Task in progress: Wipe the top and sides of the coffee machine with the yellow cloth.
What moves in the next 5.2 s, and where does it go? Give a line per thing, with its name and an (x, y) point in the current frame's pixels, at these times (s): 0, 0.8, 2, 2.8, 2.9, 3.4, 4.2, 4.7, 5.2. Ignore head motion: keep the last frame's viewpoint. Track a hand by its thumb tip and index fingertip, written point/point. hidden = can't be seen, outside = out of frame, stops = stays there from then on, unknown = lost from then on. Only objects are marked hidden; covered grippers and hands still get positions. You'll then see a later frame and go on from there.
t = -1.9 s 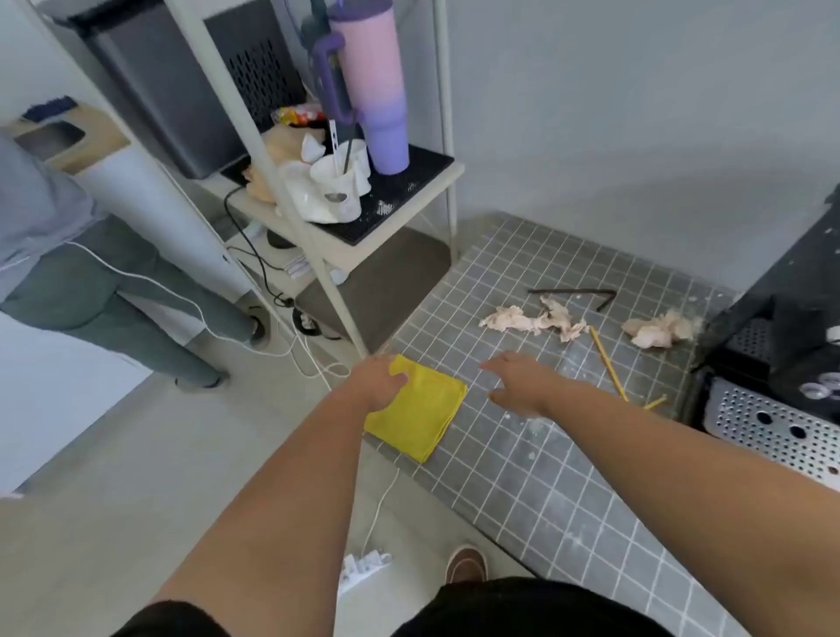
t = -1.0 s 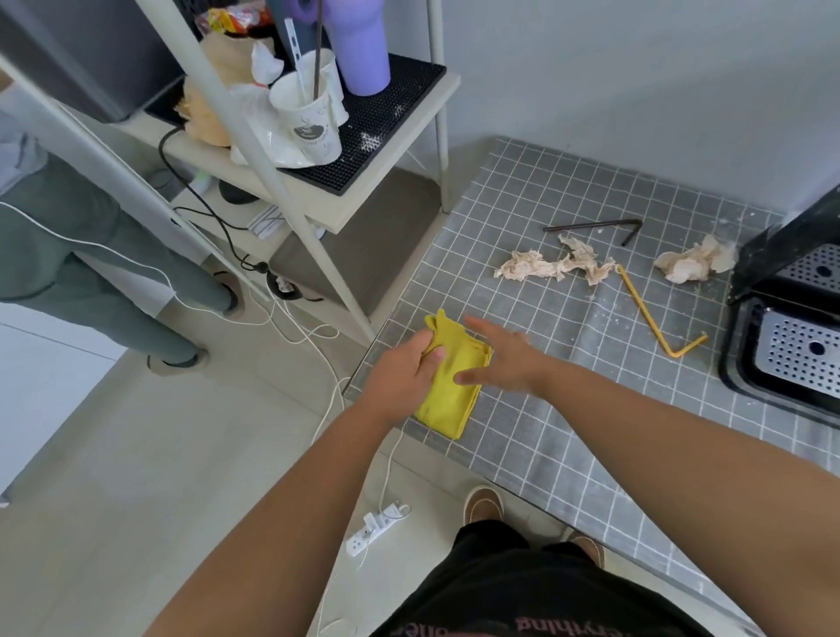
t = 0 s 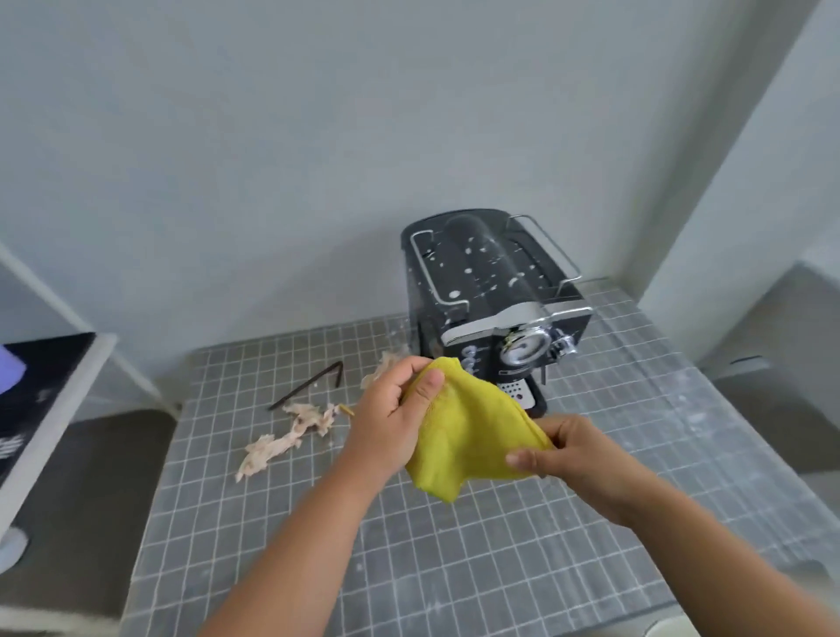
yellow cloth: (469, 429) (560, 290) (516, 271) (464, 288) (451, 281) (445, 270) (427, 253) (428, 253) (454, 237)
left hand: (440, 370)/(448, 379) (499, 249)/(488, 274) (440, 242)/(432, 229) (431, 235)/(421, 229) (427, 237)/(419, 232) (415, 266)/(414, 239) (419, 264)/(408, 241) (419, 263)/(410, 242) (420, 264)/(415, 239)
right hand: (502, 465)/(507, 462) (581, 247)/(582, 217) (490, 289)/(466, 286) (459, 291)/(442, 291) (448, 281)/(430, 283) (445, 273)/(424, 272) (425, 240)/(412, 246) (431, 248)/(421, 252) (459, 232)/(445, 227)

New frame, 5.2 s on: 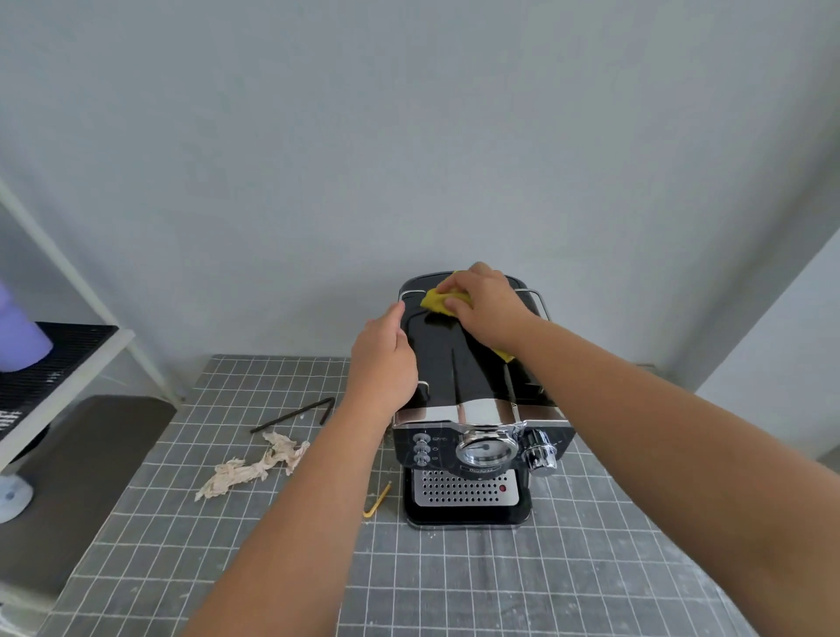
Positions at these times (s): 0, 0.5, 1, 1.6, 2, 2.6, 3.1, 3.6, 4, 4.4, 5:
yellow cloth: (444, 303) (447, 319) (479, 347) (507, 322) (476, 321) (502, 310) (499, 299) (445, 315) (534, 364) (560, 384) (472, 339)
left hand: (394, 328)/(400, 299) (403, 301)/(406, 281) (407, 304)/(405, 283) (411, 306)/(408, 286) (412, 306)/(408, 284) (410, 304)/(406, 281) (410, 305)/(406, 281) (406, 301)/(405, 279) (405, 303)/(405, 282) (404, 303)/(402, 281) (403, 301)/(398, 282)
right hand: (451, 299)/(439, 291) (455, 315)/(443, 303) (475, 339)/(455, 331) (482, 273)/(468, 274) (443, 280)/(422, 287) (460, 267)/(447, 274) (480, 265)/(472, 266) (451, 307)/(436, 308) (520, 333)/(504, 334) (519, 340)/(503, 341) (477, 327)/(454, 331)

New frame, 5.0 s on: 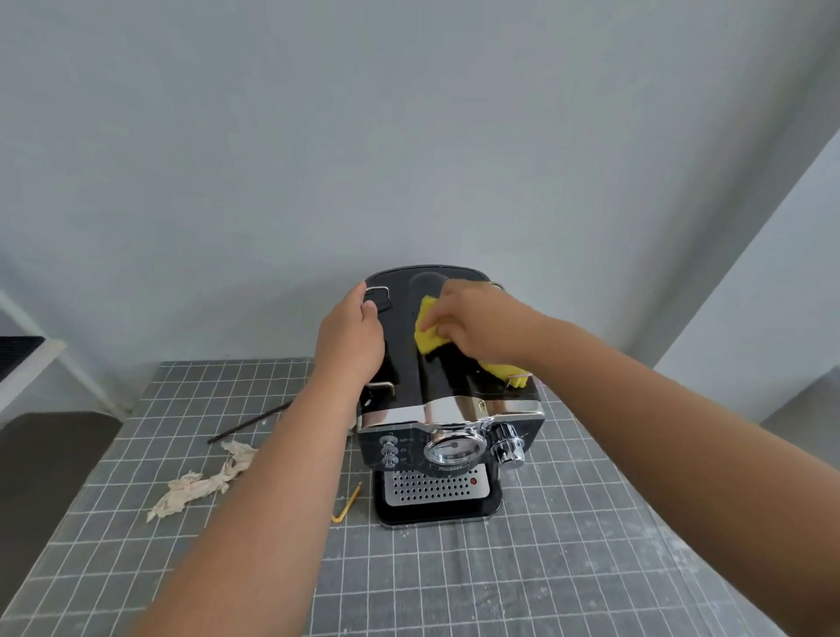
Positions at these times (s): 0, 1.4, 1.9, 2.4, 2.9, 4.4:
yellow cloth: (436, 335) (429, 376) (435, 403) (441, 374) (395, 337) (391, 305)
left hand: (363, 299)/(358, 279) (364, 299)/(359, 280) (364, 299)/(359, 279) (368, 303)/(374, 287) (361, 300)/(357, 279) (361, 313)/(369, 297)
right hand: (440, 323)/(417, 328) (444, 368)/(419, 367) (455, 403)/(426, 409) (433, 404)/(398, 399) (404, 331)/(382, 326) (389, 303)/(375, 302)

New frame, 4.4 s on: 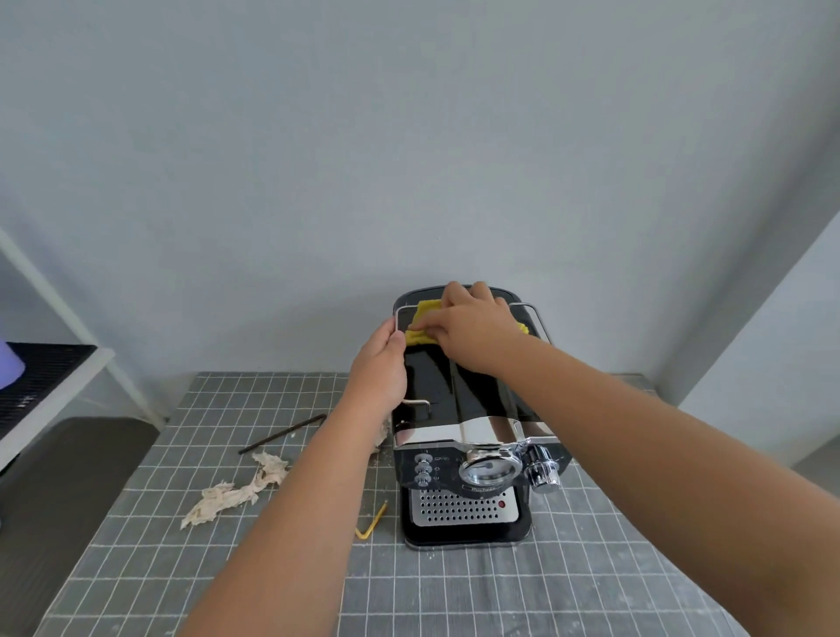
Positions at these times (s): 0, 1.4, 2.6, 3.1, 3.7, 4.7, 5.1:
yellow cloth: (425, 323) (590, 456) (550, 320) (537, 315) (496, 293) (492, 288) (436, 298)
left hand: (396, 331)/(403, 315) (550, 389)/(536, 355) (503, 362)/(528, 333) (499, 351)/(511, 333) (491, 356)/(514, 339) (439, 340)/(420, 308) (437, 338)/(416, 307)
right hand: (424, 322)/(409, 320) (574, 409)/(554, 395) (503, 301)/(492, 298) (489, 295)/(483, 293) (450, 286)/(442, 286) (448, 284)/(444, 284) (402, 294)/(397, 294)

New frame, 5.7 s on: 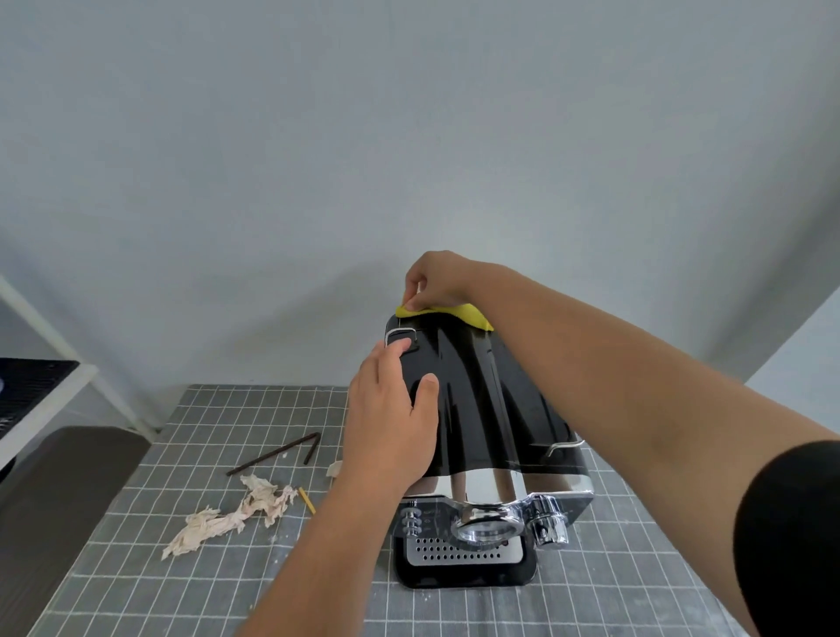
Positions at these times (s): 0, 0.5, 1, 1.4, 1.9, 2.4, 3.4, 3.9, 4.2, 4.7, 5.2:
yellow cloth: (459, 314) (530, 323) (561, 367) (548, 347) (581, 451) (584, 453) (574, 485) (492, 475) (518, 466) (509, 468) (517, 491)
left hand: (427, 372)/(409, 335) (426, 372)/(408, 335) (424, 372)/(408, 338) (425, 370)/(409, 336) (423, 368)/(414, 338) (423, 373)/(414, 344) (342, 356)/(395, 362) (320, 372)/(379, 378) (330, 372)/(391, 380) (344, 381)/(397, 402) (385, 371)/(403, 344)
right hand: (410, 306)/(407, 306) (484, 298)/(480, 298) (521, 332)/(532, 335) (516, 301)/(515, 306) (557, 410)/(551, 408) (551, 404)/(551, 402) (455, 481)/(455, 489) (405, 526)/(389, 518) (435, 481)/(427, 498) (426, 475)/(413, 500) (452, 483)/(450, 486)

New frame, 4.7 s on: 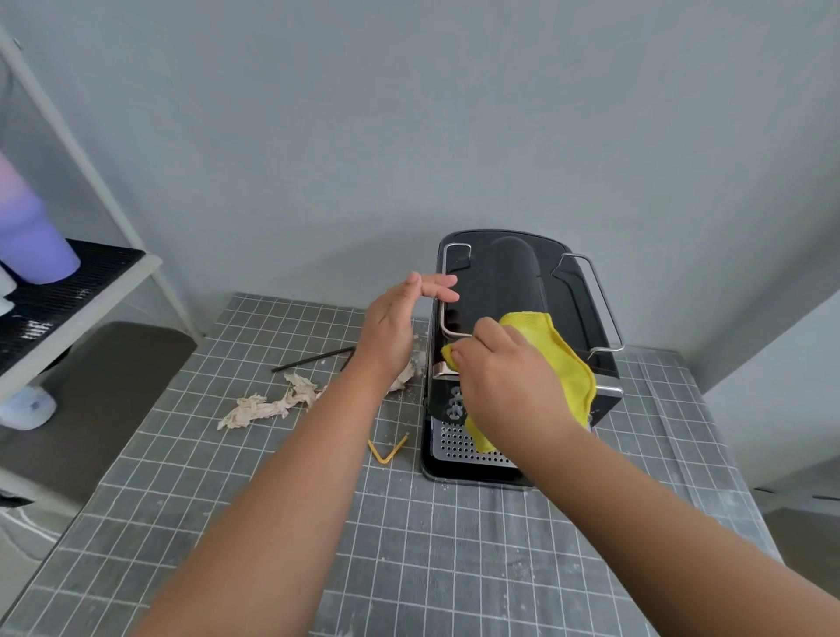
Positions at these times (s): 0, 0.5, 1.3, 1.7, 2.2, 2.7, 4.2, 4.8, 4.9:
yellow cloth: (554, 363) (563, 376) (567, 405) (522, 298) (547, 350) (537, 340) (708, 468) (750, 423) (782, 416)
left hand: (413, 275)/(455, 302) (444, 277)/(463, 255) (447, 260)/(447, 234) (448, 260)/(448, 233) (449, 261)/(449, 233) (450, 266)/(455, 230) (782, 456)/(736, 395) (717, 370)/(680, 377) (724, 369)/(679, 372)
right hand: (476, 365)/(466, 380) (503, 367)/(502, 370) (499, 332)/(503, 341) (490, 242)/(492, 248) (491, 293)/(501, 301) (554, 319)/(552, 322) (707, 504)/(738, 449) (809, 439)/(786, 412) (832, 409)/(823, 393)

